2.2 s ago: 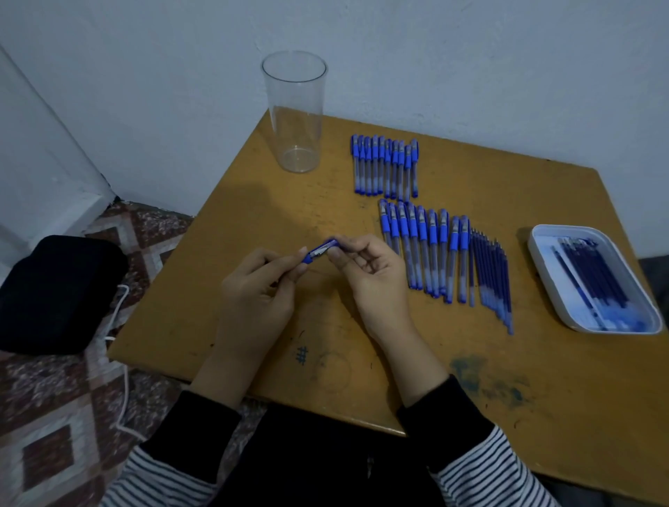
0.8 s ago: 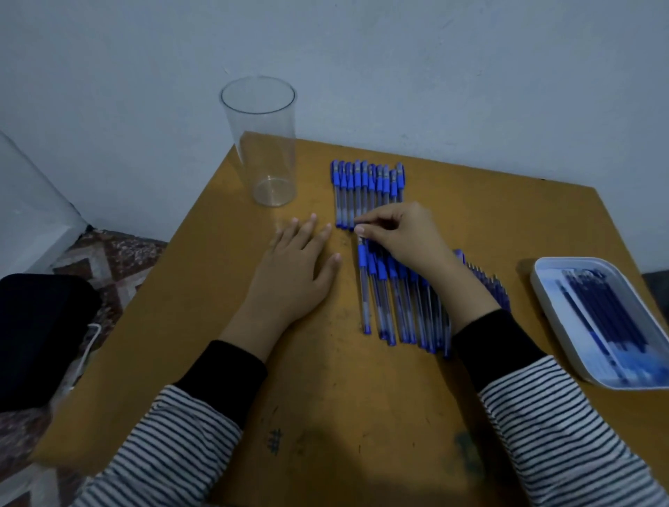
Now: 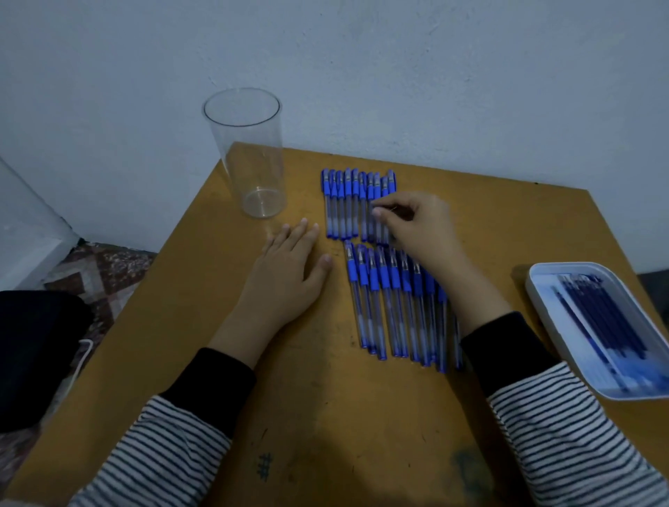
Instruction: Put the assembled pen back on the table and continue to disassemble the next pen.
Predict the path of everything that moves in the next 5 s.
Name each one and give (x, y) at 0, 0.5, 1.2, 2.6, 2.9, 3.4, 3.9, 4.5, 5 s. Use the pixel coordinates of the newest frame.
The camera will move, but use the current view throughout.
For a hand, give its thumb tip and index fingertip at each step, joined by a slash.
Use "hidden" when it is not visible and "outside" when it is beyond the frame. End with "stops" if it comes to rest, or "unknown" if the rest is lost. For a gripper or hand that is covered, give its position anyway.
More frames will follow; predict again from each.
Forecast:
blue gel pen: (392, 184) (393, 204) (393, 211) (328, 332) (329, 335) (330, 332) (326, 335) (271, 325) (272, 329)
clear pen cap with blue clip: (391, 179) (392, 179) (388, 178) (357, 342) (358, 349) (362, 348) (369, 351) (337, 357) (317, 373)
left hand: (327, 252)/(315, 218) (348, 216)/(340, 188) (350, 222)/(347, 194) (333, 348)/(335, 328) (333, 352)/(339, 328) (338, 344)/(349, 322) (326, 342)/(348, 309) (285, 332)/(284, 304) (283, 342)/(283, 323)
right hand: (375, 207)/(372, 202) (390, 208)/(390, 196) (400, 235)/(400, 210) (360, 329)/(353, 315) (367, 331)/(356, 316) (370, 327)/(360, 312) (378, 320)/(372, 306) (338, 341)/(333, 327) (325, 353)/(323, 336)

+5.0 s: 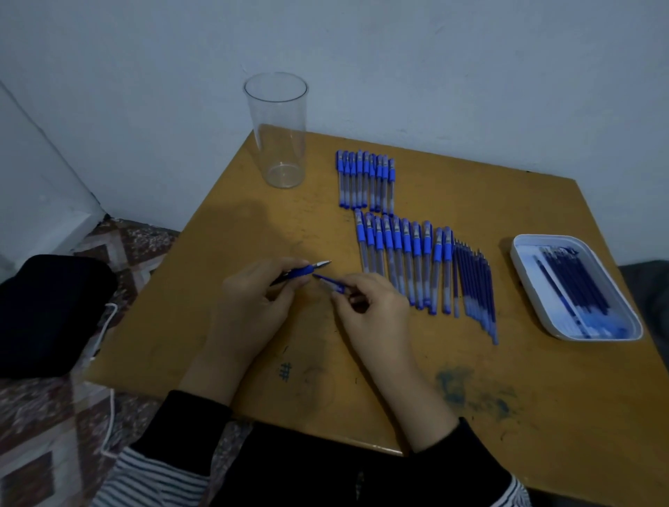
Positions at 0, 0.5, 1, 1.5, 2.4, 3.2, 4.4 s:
blue gel pen: (292, 275) (299, 286) stops
small metal pen tip: (322, 263) (327, 280) (331, 286) (334, 285) (344, 286) (350, 300) (348, 304)
blue ink refill: hidden hidden hidden hidden hidden (337, 285) (363, 273)
left hand: (302, 278)/(303, 262) (309, 287)/(311, 277) (306, 291)/(315, 282) (311, 291)/(317, 279) (311, 292)/(317, 279) (310, 291)/(313, 279) (306, 286)/(309, 276)
right hand: (336, 293)/(335, 278) (336, 277)/(334, 274) (340, 289)/(333, 282) (334, 286)/(332, 280) (335, 291)/(335, 280) (353, 305)/(347, 293) (386, 273)/(404, 257)

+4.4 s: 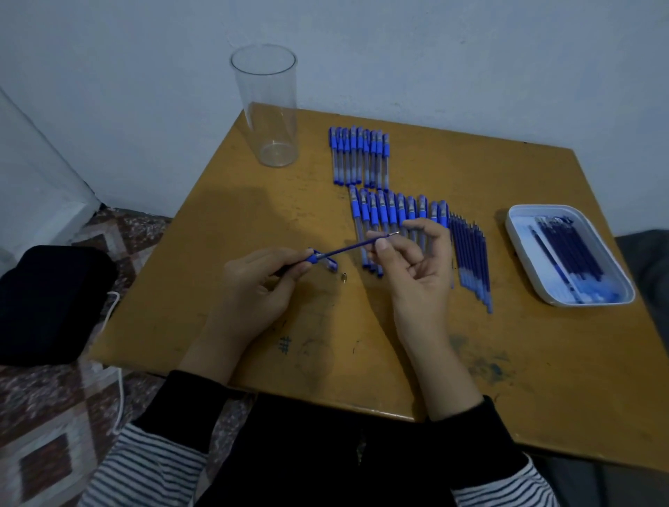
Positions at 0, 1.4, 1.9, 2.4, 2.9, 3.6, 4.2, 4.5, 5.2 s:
blue gel pen: (296, 266) (438, 252) (439, 257) (463, 255) (477, 260) (477, 258) (477, 264) (477, 260) (475, 258)
blue ink refill: (358, 246) (502, 281) (486, 273) (493, 283) stops
blue ink refill: (555, 264) (555, 264) (555, 264) (555, 264) (552, 247) (567, 241) (570, 238) (580, 235) (576, 230)
left hand: (302, 262)/(304, 252) (444, 249)/(447, 230) (447, 254)/(451, 234) (472, 253)/(472, 233) (483, 259)/(490, 240) (483, 260)/(492, 239) (485, 263)/(494, 242) (483, 260)/(490, 239) (483, 258)/(487, 237)
right hand: (381, 245)/(398, 228) (510, 259)/(502, 242) (499, 258)/(492, 250) (564, 250)/(559, 235) (551, 259)/(545, 254) (558, 239)/(567, 229) (565, 237)/(571, 229) (568, 236)/(577, 229) (559, 237)/(556, 227)

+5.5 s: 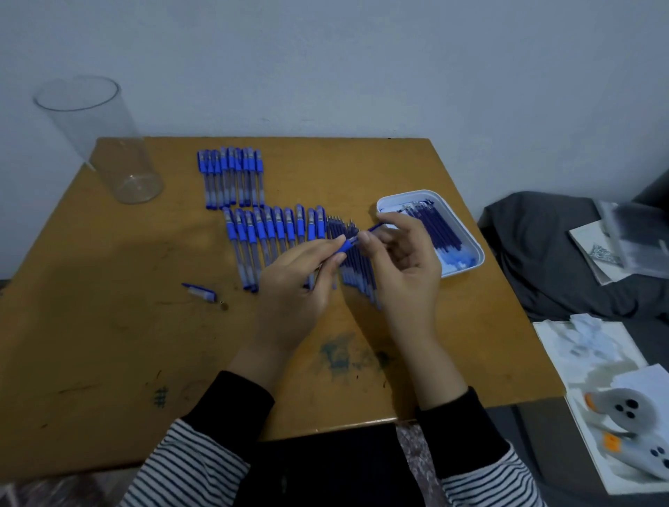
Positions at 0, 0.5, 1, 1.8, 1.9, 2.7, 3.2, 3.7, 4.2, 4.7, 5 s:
blue gel pen: (329, 259) (269, 277) (187, 306) (144, 325) (144, 324) (154, 330) (152, 331) (158, 332) (151, 326) (131, 319) (131, 319)
small metal pen tip: (224, 306) hidden hidden (215, 302) (214, 300) (195, 312) (192, 313) (195, 315) (190, 305) (171, 291) (172, 293)
blue ink refill: (369, 230) (247, 271) (182, 297) (126, 319) (125, 319) hidden hidden hidden hidden hidden hidden
left hand: (335, 256)/(334, 234) (279, 270)/(277, 249) (203, 300)/(203, 281) (162, 317)/(163, 297) (164, 318)/(165, 298) (170, 325)/(173, 306) (171, 326)/(172, 308) (175, 328)/(177, 310) (163, 321)/(166, 306) (144, 314)/(148, 302) (144, 315)/(147, 302)
right hand: (367, 237)/(376, 220) (320, 250)/(311, 237) (258, 284)/(248, 267) (214, 305)/(215, 295) (215, 305)/(215, 294) (196, 304)/(196, 307) (194, 310)/(193, 301) (191, 303)/(197, 312) (197, 306)/(195, 295) (204, 296)/(205, 285) (208, 288)/(205, 281)

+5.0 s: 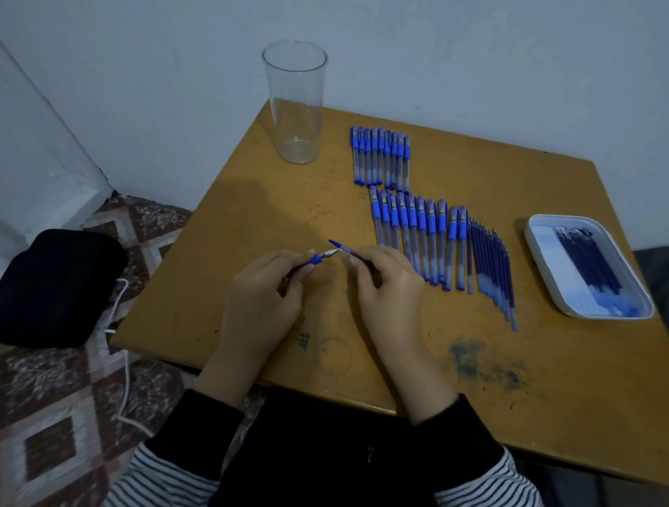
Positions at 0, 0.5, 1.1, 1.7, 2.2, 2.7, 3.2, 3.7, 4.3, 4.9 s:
blue gel pen: (303, 267) (317, 270) (320, 267) (346, 239) (376, 219) (374, 214) (362, 219) stops
blue gel pen: (407, 164) (407, 164) (407, 164) (407, 164) (407, 164) (407, 164) (407, 164) (404, 176) (416, 176) (371, 211)
clear pen cap with blue clip: (344, 249) (343, 257) (340, 255) (368, 219) (370, 191) (368, 187) (354, 193) stops
clear pen cap with blue clip: (408, 144) (408, 144) (408, 144) (408, 144) (408, 144) (408, 144) (408, 144) (408, 142) (416, 145) (369, 161)
left hand: (304, 266)/(309, 255) (308, 270)/(316, 254) (303, 266)/(309, 257) (325, 240)/(329, 226) (344, 204)/(336, 177) (344, 203)/(336, 175) (347, 186)/(342, 164) (361, 165)/(361, 143) (359, 164)/(359, 144) (361, 187)/(363, 157)
right hand: (358, 258)/(356, 251) (359, 259)/(350, 247) (347, 261)/(351, 249) (368, 225)/(370, 208) (366, 181)/(362, 174) (365, 184)/(361, 175) (390, 163)/(386, 157) (406, 168)/(406, 158) (419, 172)/(418, 164) (384, 214)/(381, 194)

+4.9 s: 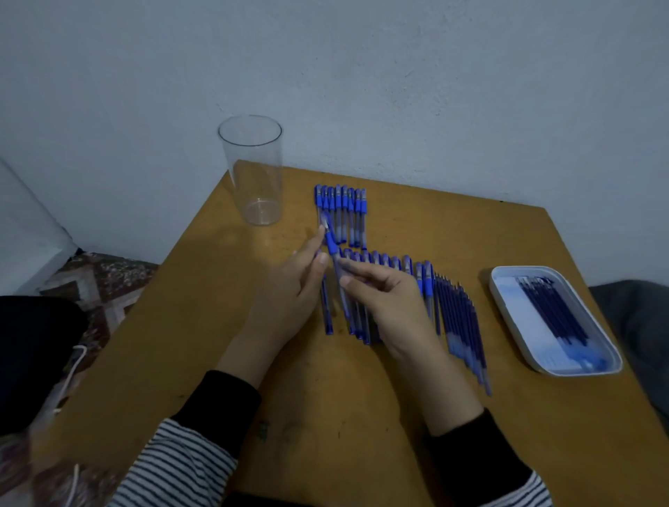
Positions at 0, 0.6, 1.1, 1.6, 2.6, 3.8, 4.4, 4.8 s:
blue gel pen: (339, 268) (302, 268) (301, 307) (301, 310) (248, 299) (270, 317) (280, 329) (281, 330)
clear pen cap with blue clip: (327, 227) (309, 245) (316, 300) (316, 302) (293, 319) (285, 334) stops
left hand: (320, 254)/(321, 223) (296, 281)/(297, 251) (301, 317)/(306, 296) (296, 317)/(307, 295) (252, 304)/(254, 285) (273, 328)/(273, 309) (275, 337)/(288, 321) (278, 337)/(288, 322)
right hand: (345, 280)/(341, 259) (331, 283)/(335, 256) (322, 294)/(322, 285) (323, 298)/(324, 292) (304, 317)/(306, 306) (312, 325)/(310, 308) (305, 328)/(301, 322) (306, 329)/(303, 328)

